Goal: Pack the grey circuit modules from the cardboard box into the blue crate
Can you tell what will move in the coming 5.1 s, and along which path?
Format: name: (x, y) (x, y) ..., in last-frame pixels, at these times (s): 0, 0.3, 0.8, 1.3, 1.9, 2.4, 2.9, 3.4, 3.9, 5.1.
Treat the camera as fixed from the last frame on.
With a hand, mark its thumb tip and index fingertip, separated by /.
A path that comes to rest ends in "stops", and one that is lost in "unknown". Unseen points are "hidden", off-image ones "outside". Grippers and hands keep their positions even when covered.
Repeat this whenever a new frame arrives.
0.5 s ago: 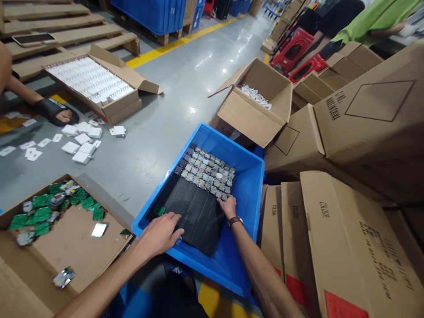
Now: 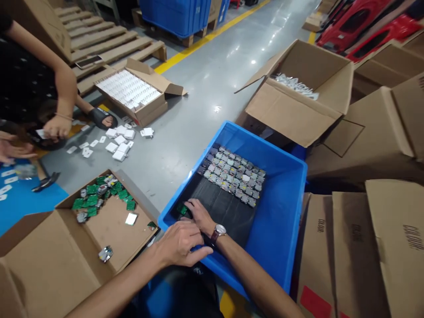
grey circuit module with green board: (184, 210) (192, 192) (193, 191) (197, 181) (195, 178) stops
handful of grey and green circuit modules: hidden hidden hidden hidden hidden (111, 262) (147, 228) (135, 220) hidden (189, 219)
left hand: (210, 249)/(199, 247) (210, 245)/(201, 242) (209, 241)/(200, 242) (209, 240)/(200, 241) (156, 209)/(159, 204) (113, 249)/(115, 236) (151, 224)/(150, 226) (140, 219)/(130, 212) unknown
right hand: (184, 215)/(182, 204) (196, 191)/(195, 188) (191, 191)/(195, 181) (196, 184)/(198, 175) (193, 189)/(197, 181) (176, 245)/(172, 232) (174, 245)/(169, 232) (173, 243)/(170, 231) (172, 244)/(169, 232) (202, 200)/(186, 196)

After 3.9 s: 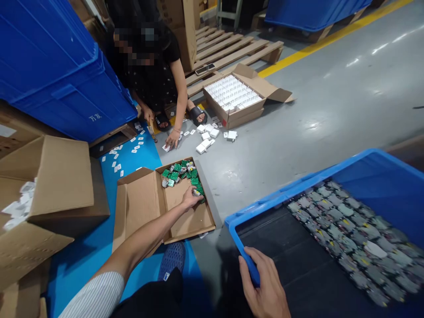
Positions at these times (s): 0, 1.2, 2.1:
handful of grey and green circuit modules: hidden (282, 253) (273, 250)
right hand: (242, 260)/(243, 245) (304, 242)/(272, 220) (286, 242)/(286, 231)

